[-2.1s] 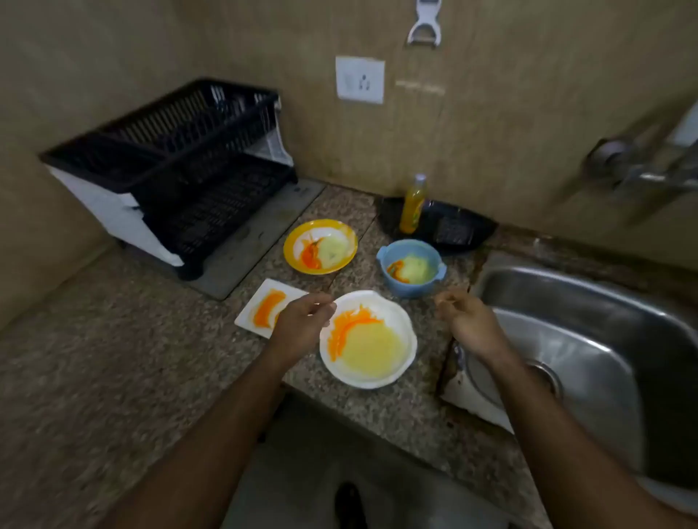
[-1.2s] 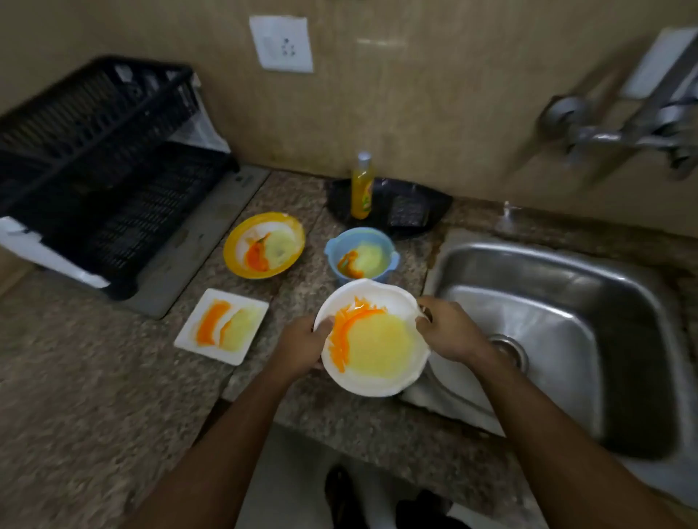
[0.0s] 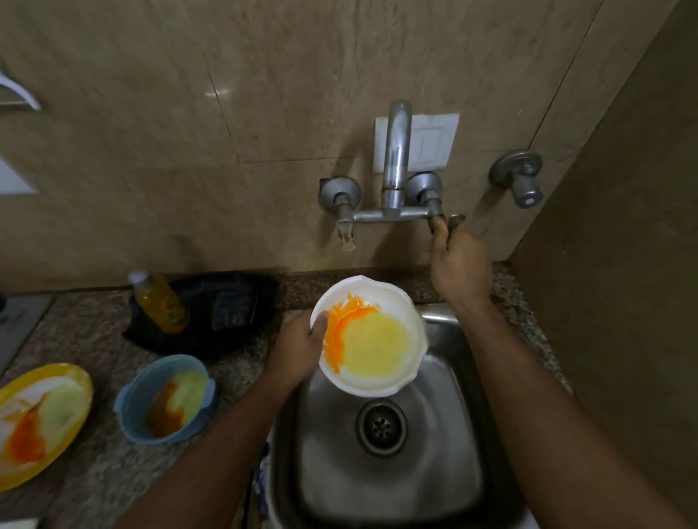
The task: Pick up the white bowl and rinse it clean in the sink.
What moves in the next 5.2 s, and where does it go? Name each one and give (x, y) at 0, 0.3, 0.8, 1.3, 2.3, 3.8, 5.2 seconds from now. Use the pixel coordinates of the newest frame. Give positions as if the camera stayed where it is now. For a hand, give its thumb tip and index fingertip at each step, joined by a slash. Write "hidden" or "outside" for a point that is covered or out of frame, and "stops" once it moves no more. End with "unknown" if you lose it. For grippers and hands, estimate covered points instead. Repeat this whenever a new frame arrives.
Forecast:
white scalloped bowl: (369, 336) (379, 337) (375, 338) (399, 330) (391, 328) (428, 326) (388, 330)
left hand: (325, 309)/(331, 322) (334, 309)/(340, 324) (336, 304)/(342, 324) (357, 302)/(361, 323) (352, 297)/(353, 291) (390, 282)/(402, 287) (372, 281)/(379, 283)
right hand: (442, 218)/(441, 238) (445, 218)/(438, 240) (416, 294)/(413, 297) (368, 349)/(371, 309) (417, 328)/(430, 316) (468, 321)/(466, 311) (403, 334)/(397, 303)

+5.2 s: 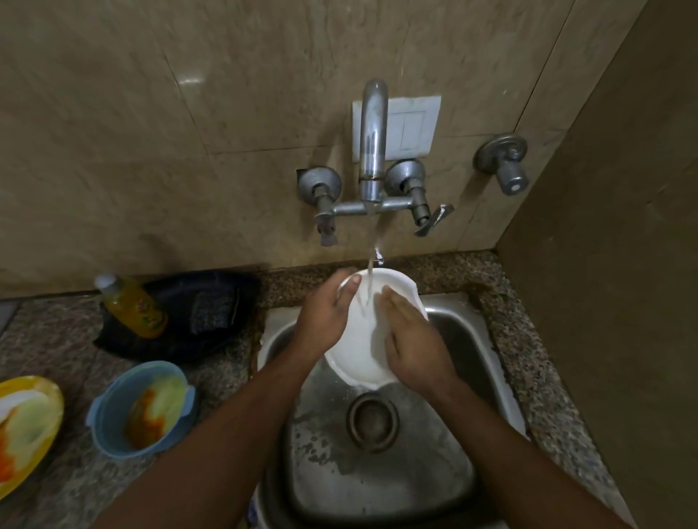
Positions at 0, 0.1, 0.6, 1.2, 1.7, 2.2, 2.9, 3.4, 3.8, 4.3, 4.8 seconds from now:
white scalloped bowl: (373, 327) (383, 322) (395, 335) (383, 334) (373, 344) (387, 327) (409, 306) (404, 299) (407, 297) (390, 298) (366, 295)
left hand: (355, 277)/(363, 278) (354, 273)/(366, 284) (355, 287)/(368, 301) (346, 283)/(353, 292) (350, 285)/(356, 302) (348, 279)/(359, 289) (365, 260)/(378, 265) (372, 254)/(384, 266) (380, 242)/(386, 264) (362, 250)/(372, 256) (333, 261)/(342, 266)
right hand: (389, 330)/(383, 298) (359, 328)/(367, 293) (354, 349)/(362, 308) (345, 342)/(355, 305) (362, 336)/(357, 303) (353, 339)/(353, 301) (343, 337)/(347, 288) (364, 349)/(364, 297) (367, 368)/(358, 310) (394, 345)/(371, 313) (364, 370)/(343, 324)

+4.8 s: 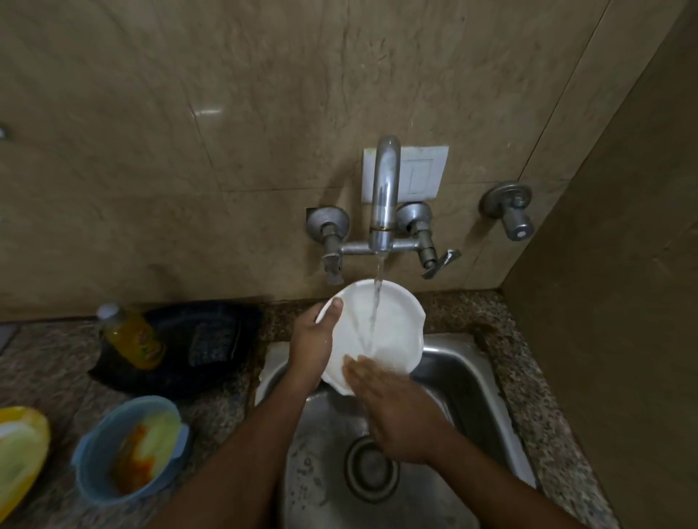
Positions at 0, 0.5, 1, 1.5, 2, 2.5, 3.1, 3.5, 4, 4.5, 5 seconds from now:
white scalloped bowl: (371, 335) (387, 343) (377, 336) (374, 345) (367, 345) (372, 341) (386, 354) (369, 355) (361, 351) (352, 368) (352, 354)
left hand: (339, 299)/(348, 305) (353, 303)/(358, 312) (351, 294)/(355, 308) (351, 295)/(355, 311) (339, 303)/(345, 310) (333, 300)/(342, 303) (349, 307)/(356, 319) (337, 303)/(345, 324) (337, 295)/(338, 307) (343, 304)/(335, 323) (339, 297)/(333, 307)
right hand: (366, 414)/(346, 364) (343, 408)/(341, 355) (341, 407)/(344, 354) (354, 418)/(349, 365) (373, 401)/(359, 369) (356, 416)/(344, 366) (360, 374)/(379, 332) (358, 388)/(370, 341) (368, 402)/(374, 362) (369, 404)/(373, 356) (368, 395)/(375, 353)

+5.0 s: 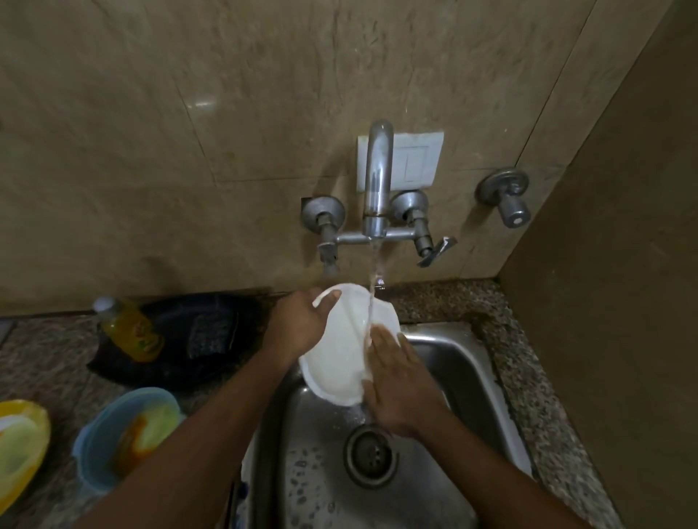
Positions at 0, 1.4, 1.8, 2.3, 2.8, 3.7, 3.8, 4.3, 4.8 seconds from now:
white scalloped bowl: (349, 344) (388, 375) (403, 354) (407, 343) (388, 375) (382, 349) (381, 347) (374, 348) (360, 369)
left hand: (335, 287)/(330, 297) (349, 327)/(362, 340) (361, 324)/(370, 318) (364, 322)/(365, 313) (344, 330)/(353, 333) (339, 327)/(347, 352) (339, 329)/(354, 348) (349, 331)/(358, 323) (325, 310)/(338, 334)
right hand: (365, 384)/(372, 342) (425, 356)/(415, 354) (448, 355)/(436, 330) (451, 342)/(441, 313) (428, 379)/(416, 374) (427, 361)/(422, 325) (420, 369)/(414, 329) (397, 365)/(400, 321) (378, 316)/(368, 311)

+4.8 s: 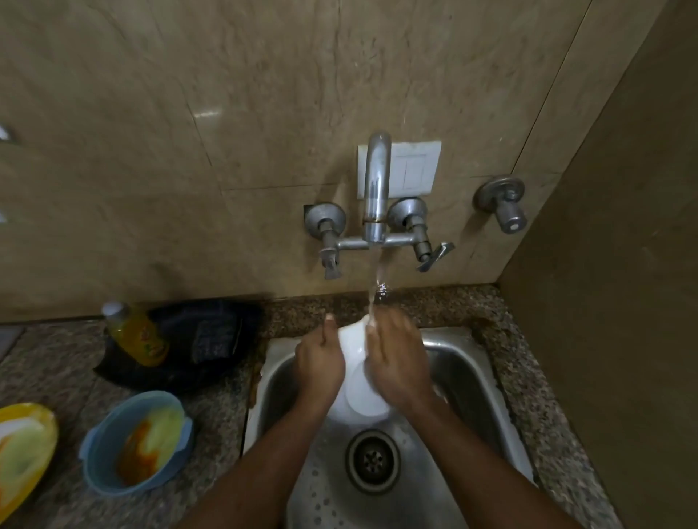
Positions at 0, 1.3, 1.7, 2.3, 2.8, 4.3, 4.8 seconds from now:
white scalloped bowl: (361, 373) (347, 363) (358, 378) (345, 360) (342, 364) (357, 354) (363, 349)
left hand: (327, 314)/(340, 339) (297, 324)/(306, 339) (325, 312)/(333, 332) (305, 312)/(314, 329) (291, 342)/(302, 349) (315, 342)/(302, 339) (314, 331)/(307, 323)
right hand: (378, 320)/(369, 315) (362, 334)/(363, 309) (383, 320)/(378, 340) (363, 324)/(361, 299) (392, 314)/(381, 327) (346, 363)/(359, 317) (353, 360)/(364, 315)

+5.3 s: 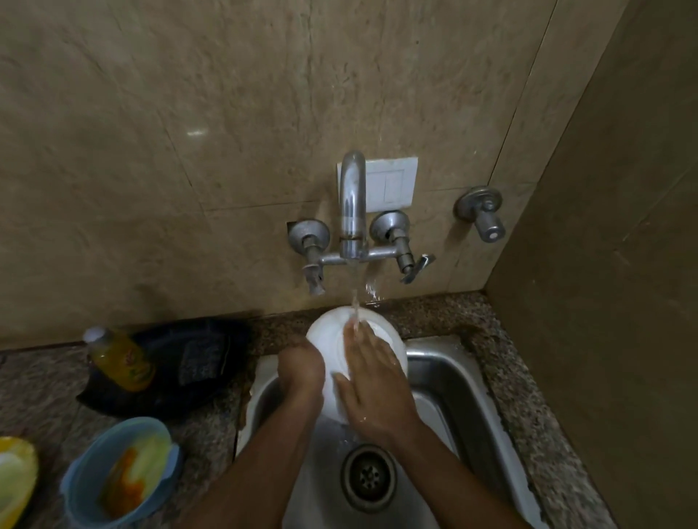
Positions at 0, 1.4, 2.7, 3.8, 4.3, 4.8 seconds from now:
white scalloped bowl: (353, 362) (331, 379) (363, 349) (367, 381) (338, 398) (335, 401)
left hand: (295, 336)/(280, 323) (283, 346)/(303, 352) (312, 320)/(332, 334) (318, 382)/(317, 350) (290, 392)/(294, 356) (283, 400)/(293, 362)
right hand: (341, 373)/(351, 325) (376, 345)/(361, 330) (418, 336)/(396, 331) (408, 259)/(417, 270) (374, 397)/(382, 371) (395, 392)/(388, 377)

